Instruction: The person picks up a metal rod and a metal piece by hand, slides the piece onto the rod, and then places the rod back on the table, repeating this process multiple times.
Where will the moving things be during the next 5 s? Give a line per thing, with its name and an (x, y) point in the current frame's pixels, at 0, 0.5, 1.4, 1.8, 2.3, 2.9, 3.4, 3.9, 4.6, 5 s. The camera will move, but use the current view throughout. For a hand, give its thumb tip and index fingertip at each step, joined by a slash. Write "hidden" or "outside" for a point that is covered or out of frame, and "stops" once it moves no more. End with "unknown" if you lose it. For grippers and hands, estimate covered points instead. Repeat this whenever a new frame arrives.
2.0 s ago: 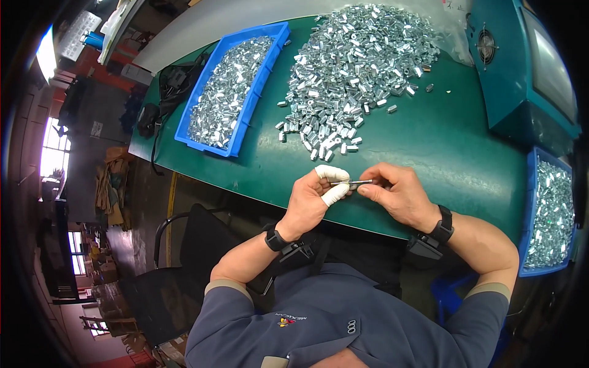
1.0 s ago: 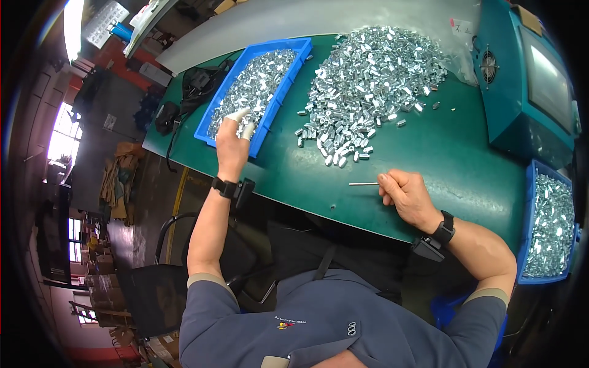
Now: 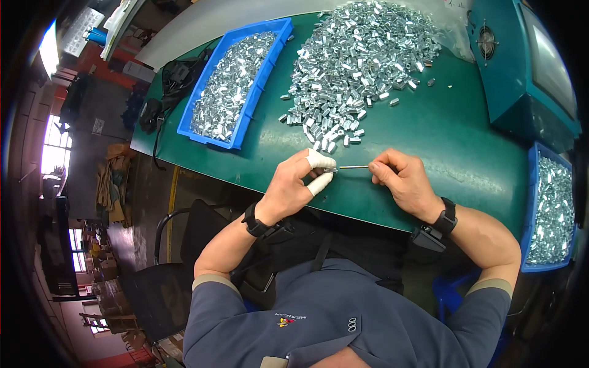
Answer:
thin metal rod: (354, 167) (356, 171) (365, 170) (360, 165) (356, 168) (358, 162) (363, 167) (365, 175) (365, 174) (362, 166)
small silver metal piece: (333, 169) (339, 172) (356, 172) hidden hidden hidden hidden hidden hidden hidden
small silver metal piece: (283, 118) (283, 118) (283, 118) (283, 118) (283, 119) (340, 162) (351, 170) (361, 175) (362, 176) hidden
left hand: (328, 175)/(331, 166) (337, 177)/(338, 166) (356, 179)/(356, 163) (264, 130)/(260, 120) (281, 124)/(284, 113) (335, 163)/(334, 153) (347, 173)/(349, 163) (356, 180)/(358, 172) (357, 179)/(358, 171) (289, 138)/(287, 132)
right hand: (372, 165)/(373, 171) (371, 170)/(372, 177) (374, 161)/(374, 179) (376, 161)/(374, 174) (373, 163)/(373, 175) (376, 160)/(374, 166) (376, 165)/(375, 171) (369, 173)/(374, 185) (372, 173)/(376, 182) (379, 158)/(380, 177)

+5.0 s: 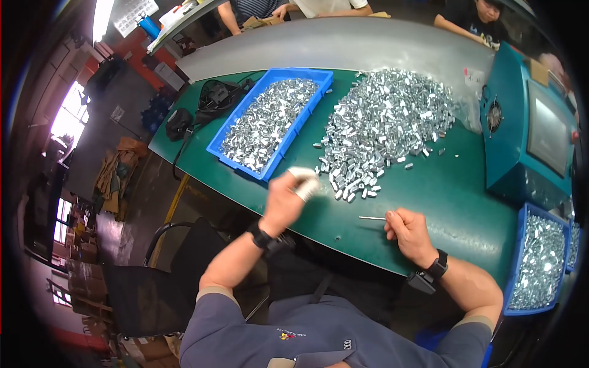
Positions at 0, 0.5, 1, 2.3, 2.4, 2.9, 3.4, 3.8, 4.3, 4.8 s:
small silver metal piece: (318, 169) (318, 171) (338, 202) (369, 219) (370, 219) (376, 223) (366, 223) (368, 225) hidden hidden
left hand: (316, 183)/(314, 178) (317, 176)/(315, 166) (333, 205)/(333, 197) (368, 224)/(368, 215) (368, 225)/(369, 215) (371, 228)/(372, 219) (365, 228)/(364, 221) (364, 230)/(365, 222) (283, 139)/(281, 127) (329, 179)/(329, 172)
right hand: (388, 213)/(387, 229) (385, 216)/(386, 232) (385, 217)/(384, 225) (383, 222)/(384, 225) (383, 222)/(384, 225) (384, 221)/(385, 229) (376, 225)/(377, 226) (383, 222)/(384, 239) (388, 216)/(387, 233) (390, 215)/(386, 222)

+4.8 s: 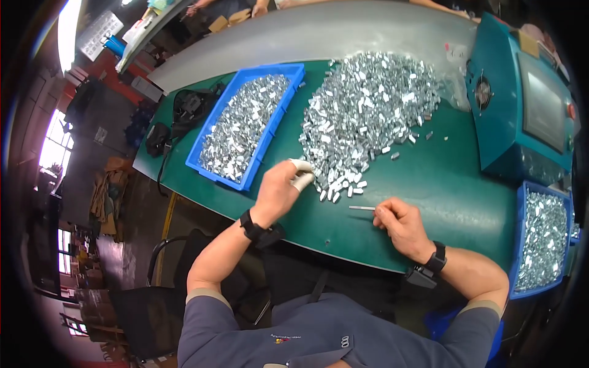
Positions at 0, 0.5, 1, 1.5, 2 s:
thin metal rod: (363, 208) (362, 208) (369, 214) (362, 210) (350, 218)
small silver metal piece: (313, 173) (347, 209) (364, 214) (328, 199) hidden
left hand: (310, 177)/(309, 170) (345, 213)/(346, 204) (361, 220)/(364, 210) (322, 202)/(323, 193) (318, 143)/(324, 127)
right hand: (379, 209)/(376, 216) (379, 208)/(375, 213) (374, 211)/(375, 226) (378, 204)/(375, 222) (363, 212)/(365, 226)

